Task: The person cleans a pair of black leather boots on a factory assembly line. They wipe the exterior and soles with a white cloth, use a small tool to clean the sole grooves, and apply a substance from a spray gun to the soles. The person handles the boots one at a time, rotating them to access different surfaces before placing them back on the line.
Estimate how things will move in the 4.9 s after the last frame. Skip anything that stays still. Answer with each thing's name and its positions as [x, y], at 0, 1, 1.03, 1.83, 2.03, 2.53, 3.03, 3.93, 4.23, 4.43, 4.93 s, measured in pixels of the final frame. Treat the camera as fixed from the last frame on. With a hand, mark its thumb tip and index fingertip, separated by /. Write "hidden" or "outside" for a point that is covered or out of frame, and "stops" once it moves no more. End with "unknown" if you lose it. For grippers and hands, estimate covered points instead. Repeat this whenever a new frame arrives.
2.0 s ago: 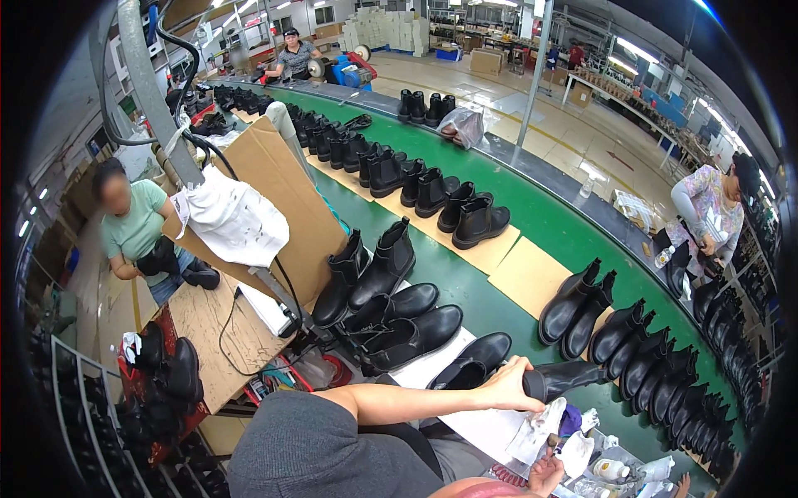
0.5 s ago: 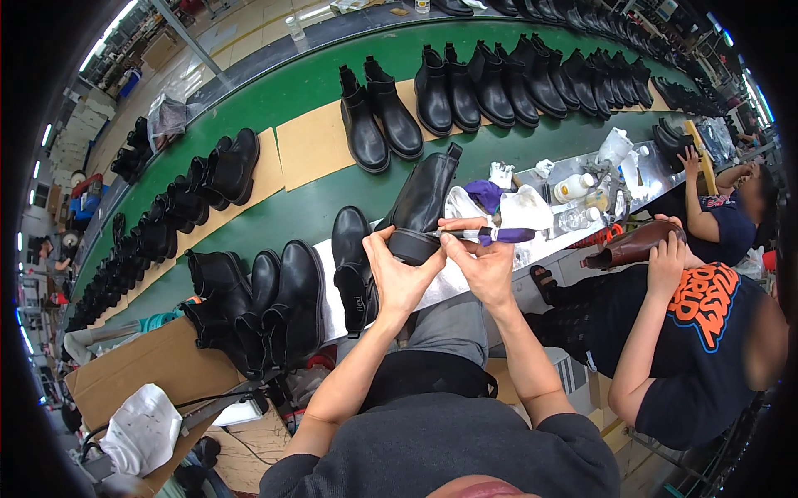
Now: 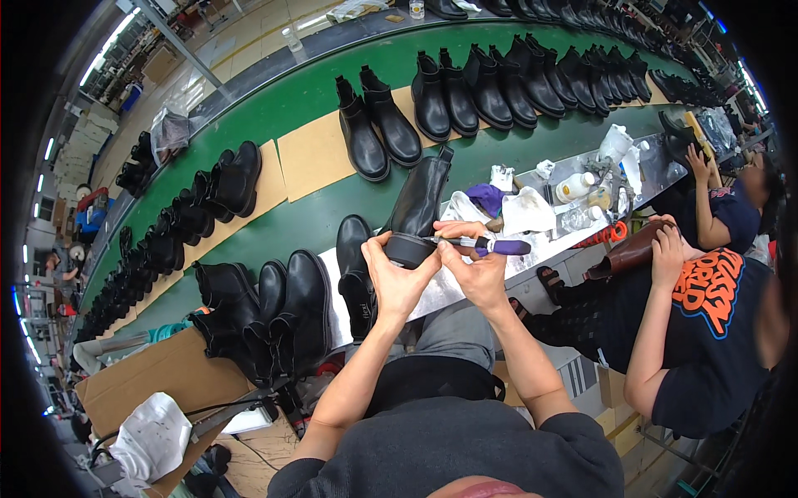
black leather ankle boot: [418, 209] [417, 210] [417, 211] [431, 224] [415, 227] [406, 253] [408, 258] [461, 283] [466, 286] [462, 283] [472, 281]
black leather ankle boot: [355, 274] [355, 274] [355, 274] [355, 274] [355, 274] [355, 274] [360, 276] [345, 315] [336, 301] [341, 284] [375, 272]
purple-handled pointed tool: [489, 245] [492, 239] [492, 239] [513, 250] [533, 216] hidden hidden hidden hidden hidden hidden
left hand: [438, 251]/[393, 239] [439, 254]/[390, 238] [439, 254]/[390, 239] [451, 268]/[402, 248] [440, 275]/[395, 251] [410, 339]/[409, 318] [366, 257]/[333, 233] [324, 269]/[361, 239] [329, 263]/[338, 243] [342, 256]/[314, 236] [440, 342]/[464, 290]
right hand: [440, 245]/[443, 233] [445, 241]/[447, 233] [443, 241]/[446, 233] [470, 252]/[474, 247] [511, 231]/[518, 231] [492, 223]/[503, 209] [398, 241]/[415, 205] [445, 242]/[423, 239] [461, 238]/[430, 230] [477, 229]/[427, 228] [472, 231]/[460, 231]

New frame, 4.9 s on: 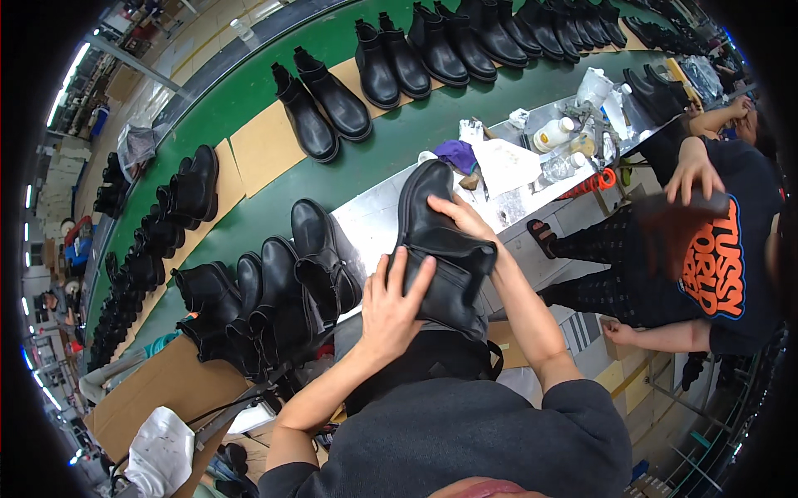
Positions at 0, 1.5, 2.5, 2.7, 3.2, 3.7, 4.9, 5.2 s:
black leather ankle boot: [439, 249] [382, 228] [377, 309] [387, 300] [395, 298] [395, 304] [405, 310] [400, 310]
white wiping cloth: hidden [583, 229] [560, 239] [590, 188] [436, 280] [438, 299] [449, 301] [448, 299]
clear plastic bottle: [562, 167] [562, 167] [580, 195] [571, 168] [561, 173] stops
left hand: [418, 316]/[432, 260] [367, 248]/[350, 232] [383, 249]/[376, 231] [395, 224]/[385, 212] [400, 231]/[382, 221] [415, 240]/[395, 227] [433, 248]/[413, 228] [427, 249]/[408, 232]
right hand: [439, 193]/[429, 194] [611, 213]/[607, 215] [591, 211]/[581, 212] [588, 165]/[605, 168] [444, 290]/[433, 285] [453, 307]/[440, 304] [464, 311]/[453, 308] [462, 307]/[446, 302]

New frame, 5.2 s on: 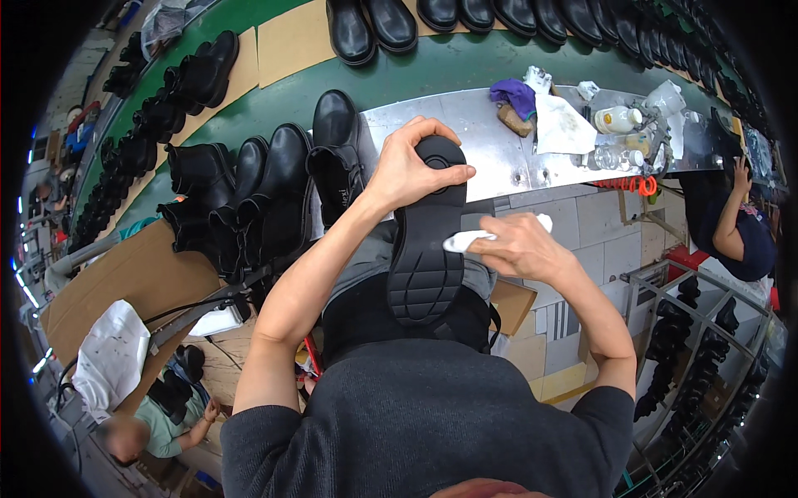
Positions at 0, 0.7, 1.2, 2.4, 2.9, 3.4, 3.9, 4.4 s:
black leather ankle boot: [428, 233] [418, 220] [419, 216] [426, 232] [427, 234] [418, 225] [406, 226] [410, 226]
white wiping cloth: [471, 239] hidden hidden hidden hidden hidden [436, 174] [439, 153]
brown rubber cleaning block: [516, 120] [507, 115] [478, 182] [471, 232] [442, 238] [495, 213] [492, 149] [480, 128]
left hand: [471, 175]/[452, 151] [445, 142]/[428, 137] [449, 139]/[431, 134] [465, 154]/[450, 146] [467, 157]/[451, 146] [446, 148]/[430, 140] [416, 145]/[402, 142] [424, 145]/[409, 141]
right hand: [483, 253]/[469, 241] [505, 129]/[514, 115] [486, 176]/[482, 170] [462, 243]/[482, 227] [440, 249]/[456, 236] [476, 227]/[496, 215] [487, 149]/[493, 142] [423, 173]/[439, 177]

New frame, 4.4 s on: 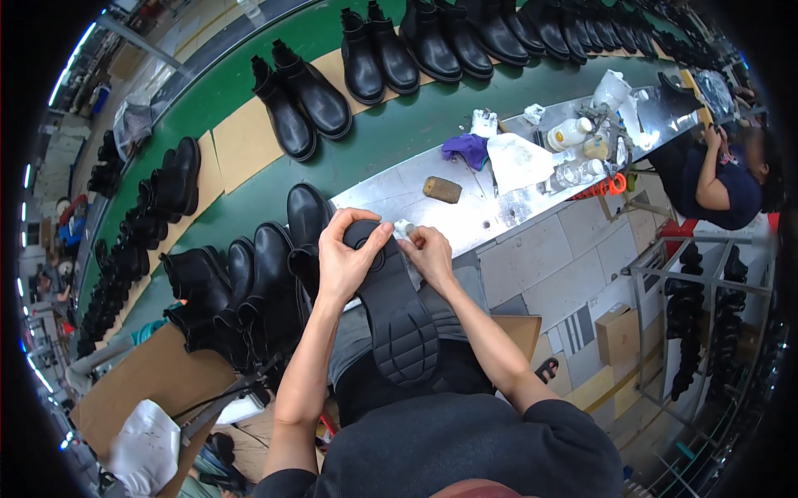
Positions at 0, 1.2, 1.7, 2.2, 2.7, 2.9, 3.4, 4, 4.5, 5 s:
black leather ankle boot: [393, 305] [408, 305] [412, 301] [409, 301] [407, 308] [410, 304] [412, 300] [415, 304] stops
white wiping cloth: [404, 232] [587, 188] [603, 185] [440, 283] [447, 319] [442, 296] [443, 298] [443, 297] [453, 307] [445, 314]
left hand: [387, 229]/[374, 227] [413, 222]/[400, 221] [421, 225]/[404, 219] [422, 223]/[407, 219] [421, 232]/[405, 224] [427, 230]/[411, 222] [432, 227]/[415, 221] [441, 230]/[423, 222] [435, 234]/[416, 224] [439, 235]/[423, 226]
right hand: [398, 245]/[415, 245] [584, 164]/[600, 164] [599, 170]/[613, 176] [456, 295]/[437, 287] [460, 323]/[437, 319] [451, 306]/[430, 297] [456, 308]/[430, 300] [455, 313]/[429, 305] [467, 315]/[445, 310] [457, 324]/[432, 321]

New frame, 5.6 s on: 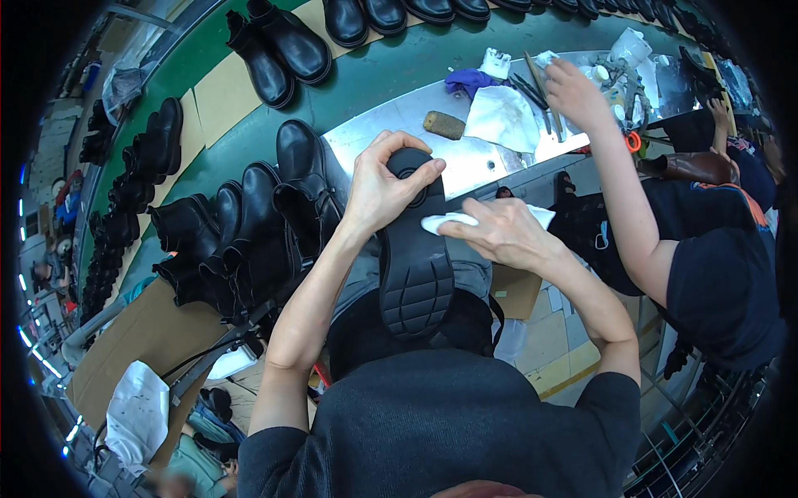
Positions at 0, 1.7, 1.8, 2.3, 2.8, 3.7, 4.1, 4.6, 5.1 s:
black leather ankle boot: [414, 247] [396, 231] [390, 225] [373, 220] [380, 215] [384, 216] [394, 214] [381, 207] [381, 128]
white wiping cloth: [451, 223] [435, 128] stops
spray gun with white cup: [626, 60] [626, 60] [626, 60] [626, 60] [626, 60] [626, 60] [625, 66] [648, 76] [562, 102]
small yellowish jar: [614, 102] [614, 102] [614, 102] [614, 102] [602, 91] [581, 67] stops
left hand: [443, 167]/[424, 159] [367, 185]/[381, 135] [365, 177]/[371, 140] [337, 151]/[342, 149] [349, 149]/[353, 147] [351, 147]/[355, 146] [356, 144]/[361, 143] [320, 136]/[340, 145] [296, 66]/[321, 70]
right hand: [465, 241]/[439, 232] [448, 119]/[453, 114] [564, 93]/[567, 98] [626, 101]/[630, 105] [609, 96]/[607, 97] [598, 93]/[593, 98] [608, 94]/[613, 96] [625, 103]/[625, 107] [520, 213]/[512, 190]

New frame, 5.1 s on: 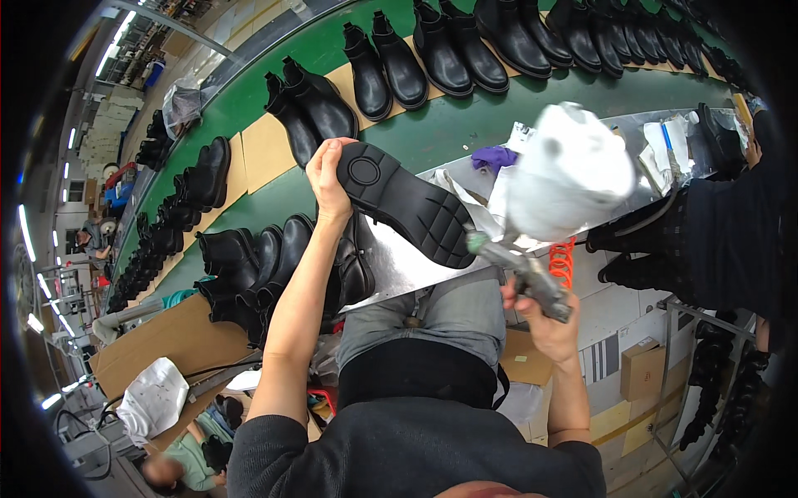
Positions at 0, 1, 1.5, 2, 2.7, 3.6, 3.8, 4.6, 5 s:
spray gun with white cup: [551, 205] [461, 210] [449, 212] [451, 233] [433, 221] [445, 212] [457, 199] [448, 238] [456, 216]
left hand: [332, 141]/[355, 144] [325, 161]/[351, 160] [330, 162]/[355, 162] [328, 162]/[354, 162] [329, 161]/[355, 163] [327, 162]/[354, 163] [326, 161]/[354, 161] [322, 157]/[349, 158] [315, 154]/[341, 154]
right hand: [513, 301]/[512, 278] [450, 294]/[465, 260] [444, 294]/[458, 265] [457, 312]/[470, 282] [444, 303]/[452, 271] [446, 289]/[460, 259] [448, 278]/[462, 249] [453, 308]/[466, 278] [451, 292]/[464, 262]

